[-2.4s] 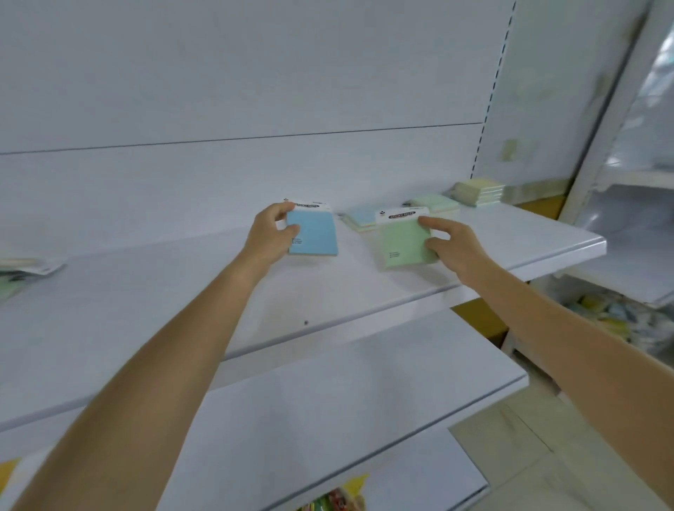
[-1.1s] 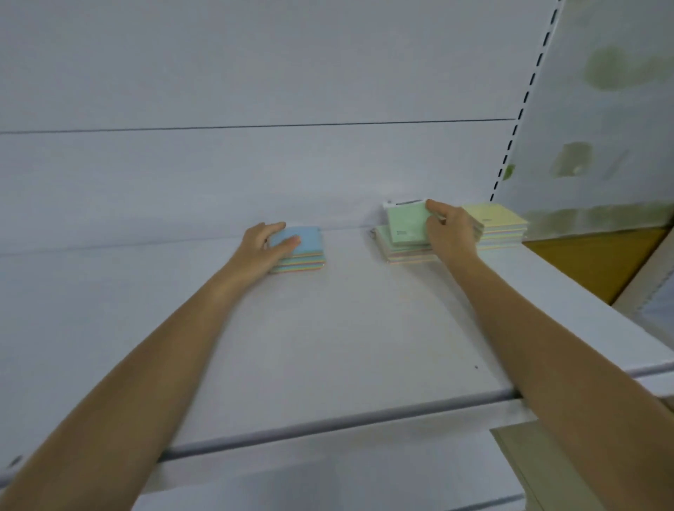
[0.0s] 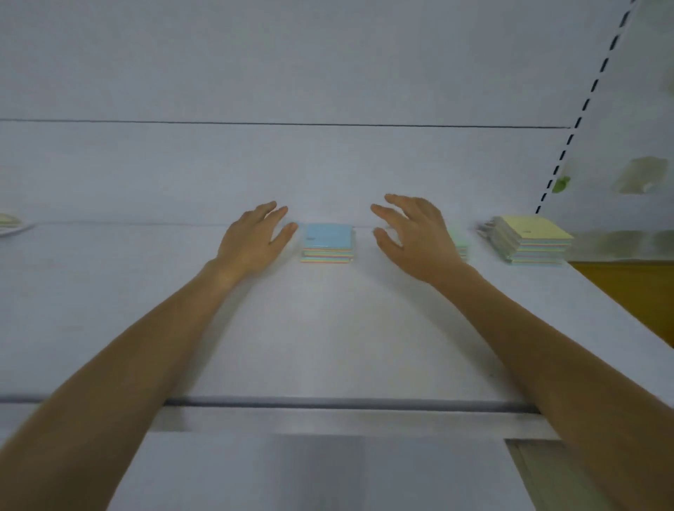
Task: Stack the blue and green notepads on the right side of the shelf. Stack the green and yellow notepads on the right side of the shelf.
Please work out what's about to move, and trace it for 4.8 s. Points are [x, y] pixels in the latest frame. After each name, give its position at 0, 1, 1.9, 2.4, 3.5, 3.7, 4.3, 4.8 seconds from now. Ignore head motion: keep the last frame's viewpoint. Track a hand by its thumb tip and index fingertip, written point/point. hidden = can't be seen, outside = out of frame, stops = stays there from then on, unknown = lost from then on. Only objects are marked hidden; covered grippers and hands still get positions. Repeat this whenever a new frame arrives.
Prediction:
green notepad: hidden outside outside outside outside outside [157, 235] [318, 233]
yellow notepad: hidden outside outside outside outside outside [197, 301] [402, 310]
left hand: [293, 225]/[284, 205] outside outside outside outside outside [138, 233]/[156, 201] [304, 232]/[309, 203]
right hand: [380, 231]/[378, 218] outside [9, 234]/outside outside [5, 234]/[5, 204] [26, 244]/[36, 205] [232, 314]/[260, 258] [425, 327]/[458, 274]

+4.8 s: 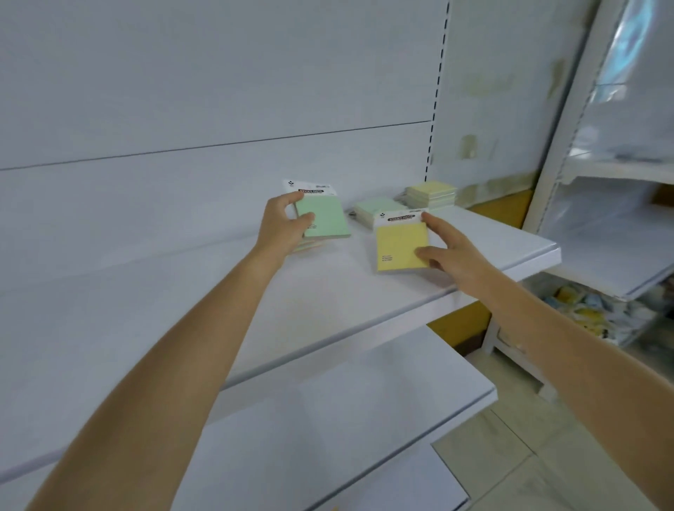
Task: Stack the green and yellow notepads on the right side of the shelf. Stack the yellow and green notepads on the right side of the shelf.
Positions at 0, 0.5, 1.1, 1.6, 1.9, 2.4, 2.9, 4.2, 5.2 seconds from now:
green notepad: [321, 213] [370, 188] [371, 204] stops
yellow notepad: [401, 243] [443, 179] [434, 180] stops
left hand: [311, 215]/[303, 194] [367, 184]/[352, 172] [376, 196]/[360, 194] [385, 200]/[370, 196] [370, 185]/[354, 179] [235, 252]/[217, 240] outside outside outside
right hand: [416, 251]/[420, 214] [462, 179]/[460, 156] [452, 176]/[441, 177] [434, 181]/[444, 191] [420, 169]/[416, 154] [252, 228]/[237, 213] outside outside outside

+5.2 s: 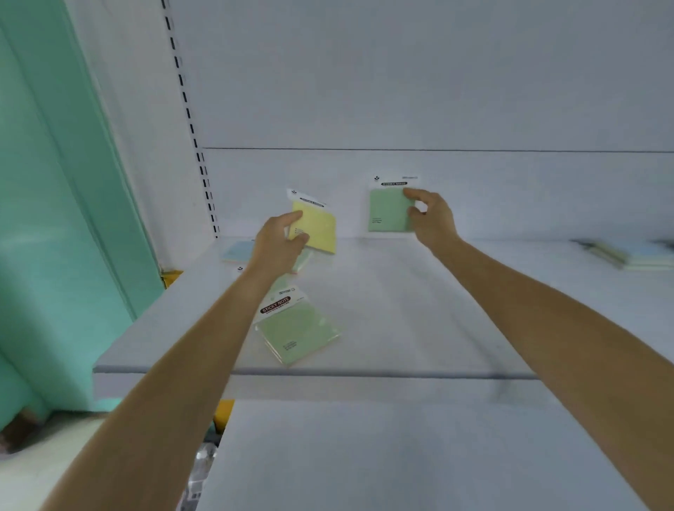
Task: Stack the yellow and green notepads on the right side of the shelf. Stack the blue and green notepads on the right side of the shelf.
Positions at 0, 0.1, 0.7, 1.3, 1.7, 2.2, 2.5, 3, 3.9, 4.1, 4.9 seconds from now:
yellow notepad: [314, 224] [344, 229] [577, 259] outside outside outside outside outside outside stops
green notepad: [391, 206] [419, 211] [669, 262] outside outside outside stops
left hand: [306, 236]/[301, 214] [336, 239]/[329, 218] [582, 272]/[558, 250] outside/[673, 211] outside outside outside outside outside outside [366, 292]/[348, 276]
right hand: [415, 208]/[407, 190] [445, 213]/[436, 194] outside outside outside outside outside outside outside outside [427, 279]/[409, 270]

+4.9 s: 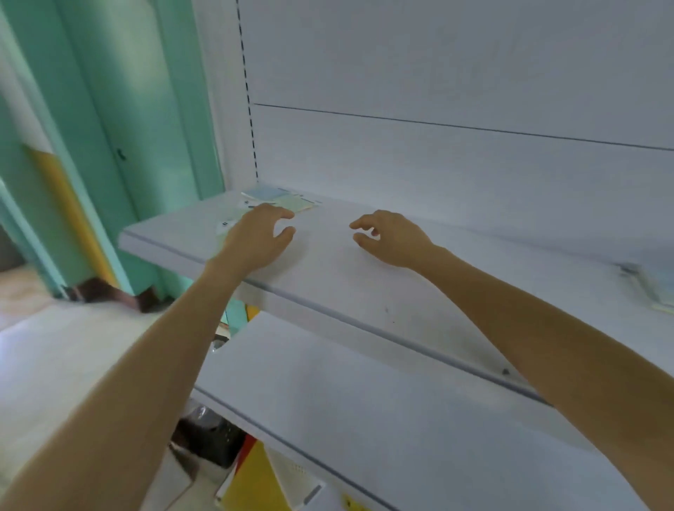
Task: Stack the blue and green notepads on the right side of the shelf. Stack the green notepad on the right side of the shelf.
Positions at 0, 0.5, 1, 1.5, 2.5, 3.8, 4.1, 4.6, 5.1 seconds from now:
blue notepad: [264, 193] [264, 193] [270, 192] [269, 178] [439, 201] [663, 277] [672, 274] stops
green notepad: [296, 202] [296, 202] [319, 215] [329, 208] [539, 255] outside outside stops
left hand: [291, 228]/[290, 215] [262, 228]/[251, 211] [263, 190]/[260, 185] [243, 174]/[261, 162] [411, 195]/[423, 178] [650, 272]/[638, 261] outside/[667, 274] [633, 269]/[600, 253] [483, 243]/[461, 233]
right hand: [354, 234]/[351, 227] [280, 204]/[291, 198] [321, 207]/[313, 203] [314, 207]/[320, 192] [553, 268]/[561, 245] outside outside outside [598, 299]/[576, 276]

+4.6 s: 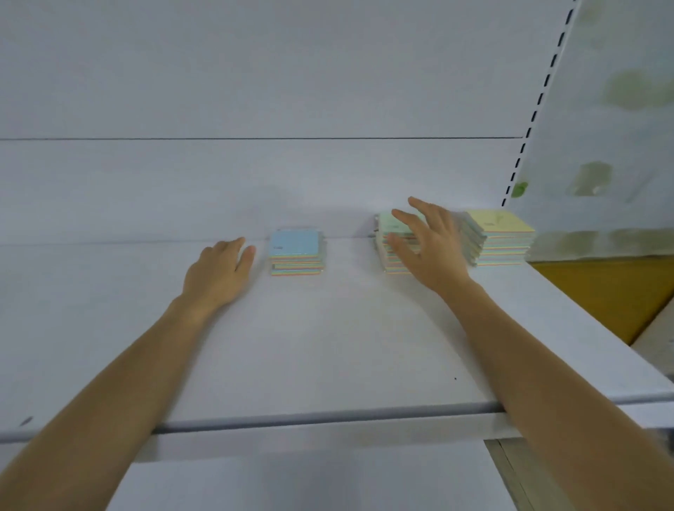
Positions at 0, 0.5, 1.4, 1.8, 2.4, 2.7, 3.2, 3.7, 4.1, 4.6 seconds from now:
green notepad: hidden hidden outside outside outside outside outside [185, 256] [308, 212] [356, 201]
green notepad: outside outside outside outside outside outside [43, 296] [326, 264] [421, 215] [403, 217]
left hand: [251, 248]/[242, 238] [86, 268]/[80, 260] outside outside outside outside outside [172, 254]/[173, 240] [293, 217]/[296, 215] [346, 203]/[341, 192]
right hand: [390, 233]/[394, 217] [188, 293]/[184, 274] outside outside outside outside [60, 298]/[69, 270] [345, 274]/[349, 242] [445, 212]/[449, 192] [426, 218]/[416, 227]

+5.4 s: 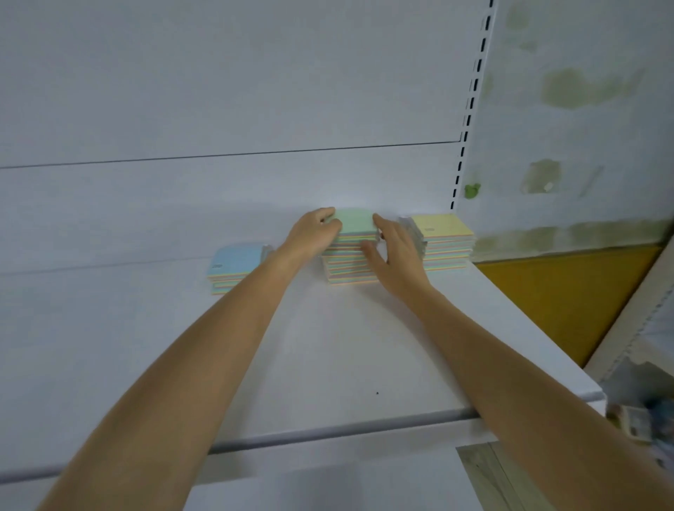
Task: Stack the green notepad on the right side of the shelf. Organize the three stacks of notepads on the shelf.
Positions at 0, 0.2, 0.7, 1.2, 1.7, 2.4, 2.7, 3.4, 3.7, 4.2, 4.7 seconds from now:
left hand: [338, 222]/[334, 208] [321, 217]/[317, 206] [219, 254]/[215, 233] [220, 286]/[216, 248] [217, 272]/[212, 250] [220, 282]/[220, 254] [221, 291]/[218, 253] [220, 285]/[216, 254] [222, 280]/[208, 248] [301, 234]/[293, 204] [331, 236]/[323, 220]
right hand: [365, 240]/[377, 214] [365, 237]/[373, 215] [259, 259]/[255, 231] [252, 284]/[263, 252] [254, 271]/[256, 261] [258, 280]/[262, 258] [259, 284]/[260, 260] [253, 284]/[259, 259] [250, 279]/[261, 250] [344, 220]/[346, 193] [368, 240]/[369, 220]

